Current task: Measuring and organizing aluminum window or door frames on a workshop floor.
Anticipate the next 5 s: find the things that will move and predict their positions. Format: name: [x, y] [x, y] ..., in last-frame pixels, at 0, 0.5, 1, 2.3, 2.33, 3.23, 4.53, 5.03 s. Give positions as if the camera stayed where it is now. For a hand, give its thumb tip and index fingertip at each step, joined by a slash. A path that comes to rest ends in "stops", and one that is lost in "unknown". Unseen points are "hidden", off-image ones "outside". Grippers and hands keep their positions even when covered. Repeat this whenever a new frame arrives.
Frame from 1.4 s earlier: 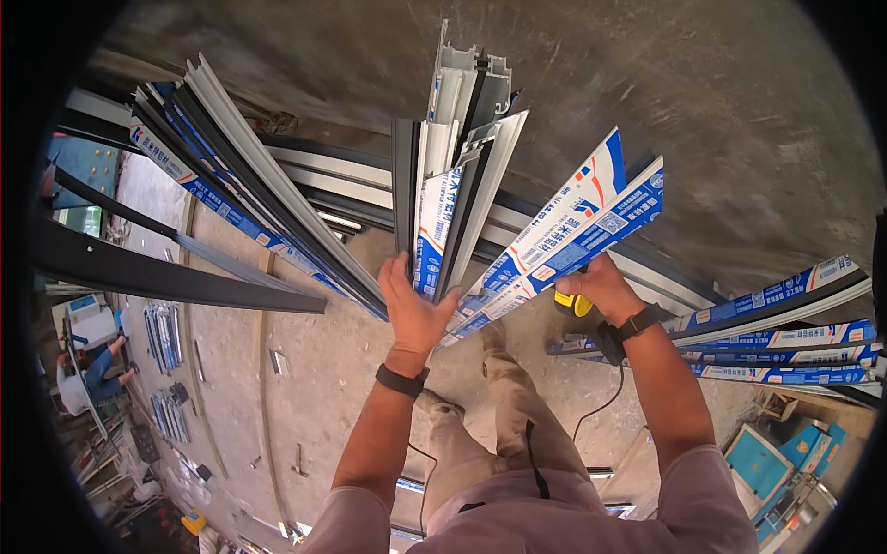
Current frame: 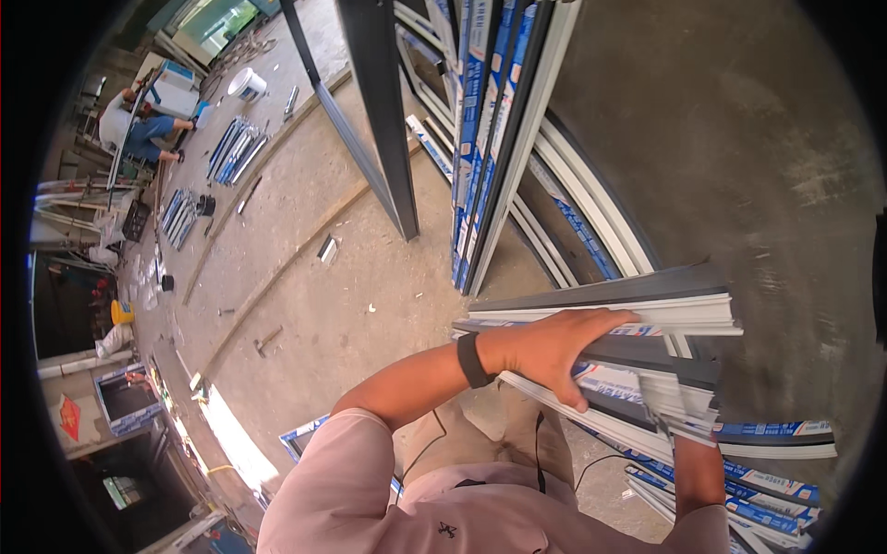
bundle of aluminum profiles with blue-white film: [631, 367] [650, 360] [583, 404] [384, 464] [380, 465] [185, 423] [138, 311] [138, 280]
left hand: [577, 407]/[635, 313] [583, 373]/[642, 293] [543, 456]/[599, 348] [381, 510]/[400, 410] [378, 511]/[393, 411] [195, 459]/[181, 383] [118, 324]/[132, 303] [120, 293]/[136, 277]

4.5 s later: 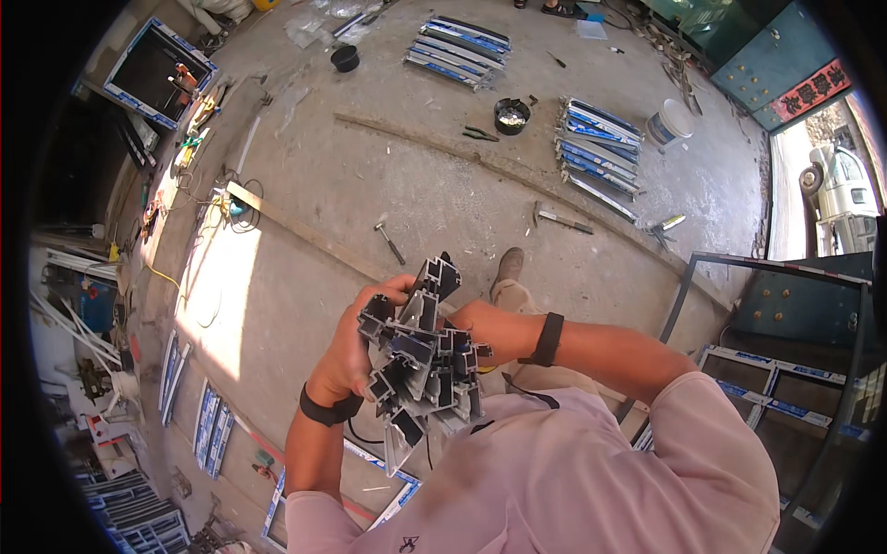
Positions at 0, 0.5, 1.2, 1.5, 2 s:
bundle of aluminum profiles with blue-white film: [423, 363] [438, 205] [272, 161] [280, 115] [333, 75]
left hand: [369, 403]/[408, 291] [382, 182]/[422, 153] [224, 140]/[273, 123] [248, 84]/[284, 88] [324, 44]/[347, 59]
right hand: [460, 374]/[431, 334] [460, 223]/[434, 211] [321, 169]/[306, 167] [309, 137]/[293, 129] [336, 93]/[340, 90]

